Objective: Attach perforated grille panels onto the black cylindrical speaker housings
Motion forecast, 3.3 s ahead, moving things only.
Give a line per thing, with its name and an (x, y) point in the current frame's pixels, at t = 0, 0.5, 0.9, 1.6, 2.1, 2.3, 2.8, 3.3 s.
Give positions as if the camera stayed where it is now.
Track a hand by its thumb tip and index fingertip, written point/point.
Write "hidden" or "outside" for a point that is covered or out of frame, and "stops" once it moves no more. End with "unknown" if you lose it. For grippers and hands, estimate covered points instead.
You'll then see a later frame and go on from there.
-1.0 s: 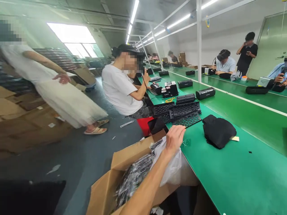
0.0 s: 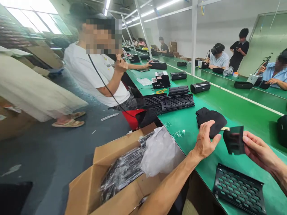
black perforated grille panel: (239, 189) (246, 196) (242, 190) (256, 193) (264, 202) (264, 205) (263, 206) (263, 207)
black fabric liner: (234, 140) (243, 184) (241, 187) (252, 193) (261, 202) (261, 205) (260, 205) (260, 207)
left hand: (220, 136)/(218, 124) (248, 170)/(248, 171) (231, 173)/(233, 161) (239, 175)/(229, 165) (245, 187)/(234, 171) (244, 190)/(233, 172) (240, 189)/(233, 172) (239, 184)/(232, 173)
right hand: (241, 136)/(239, 143) (256, 176)/(249, 182) (256, 191)/(262, 196) (270, 183)/(268, 187) (282, 195)/(272, 195) (284, 198)/(272, 195) (282, 199)/(272, 197) (280, 200)/(274, 201)

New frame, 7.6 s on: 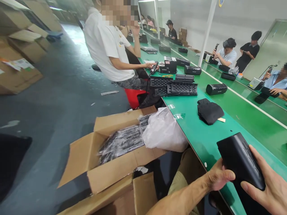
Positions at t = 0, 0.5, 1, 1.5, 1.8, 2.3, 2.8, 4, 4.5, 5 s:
black perforated grille panel: (233, 182) hidden hidden hidden hidden (248, 179) (251, 176) hidden hidden hidden
black cylindrical speaker housing: (242, 170) (246, 163) (254, 173) (274, 169) (245, 165) (247, 169) (249, 174) hidden hidden hidden
black perforated grille panel: hidden hidden hidden hidden hidden hidden hidden (160, 84) (162, 83) (208, 133)
left hand: (239, 180)/(247, 158) (236, 161)/(235, 140) (236, 159)/(236, 127) (236, 148)/(251, 154) (236, 166)/(231, 134) (232, 152)/(228, 136) (236, 144)/(234, 145) (181, 104)/(180, 107) (173, 81)/(173, 80) (192, 123)/(191, 126)
right hand: (245, 178)/(247, 146) (251, 192)/(278, 167) (269, 198)/(280, 176) (255, 182)/(275, 154) (261, 186)/(265, 156) (272, 186)/(270, 170) (277, 183)/(264, 174) unknown

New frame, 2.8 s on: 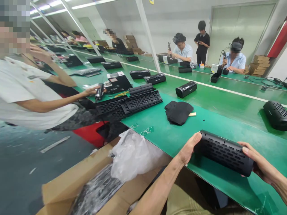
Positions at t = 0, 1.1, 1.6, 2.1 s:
black perforated grille panel: hidden (100, 111) (105, 107) (169, 139)
left hand: (202, 133)/(206, 134) (142, 120)/(142, 123) (123, 98)/(122, 98) (158, 135)/(160, 137)

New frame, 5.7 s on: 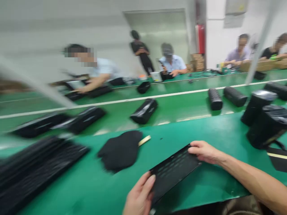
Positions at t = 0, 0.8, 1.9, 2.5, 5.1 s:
black perforated grille panel: (174, 173) (180, 173) (181, 174) (180, 174) (139, 212)
black fabric liner: (174, 174) (180, 175) (181, 175) (180, 175) (139, 212)
left hand: (156, 176)/(153, 173) (158, 184)/(162, 176) (156, 182)/(163, 177) (156, 180)/(162, 178) outside/(150, 187)
right hand: (186, 154)/(194, 152) (189, 156)/(195, 158) (190, 156)/(197, 158) (189, 157)/(197, 159) (198, 124)/(191, 125)

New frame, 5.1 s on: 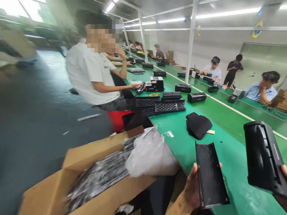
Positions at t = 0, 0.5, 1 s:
black perforated grille panel: (211, 174) (219, 181) (224, 192)
black cylindrical speaker housing: (265, 158) (248, 165) (228, 174)
left hand: (196, 166)/(219, 168) (221, 186)/(235, 164) (221, 183)/(231, 163)

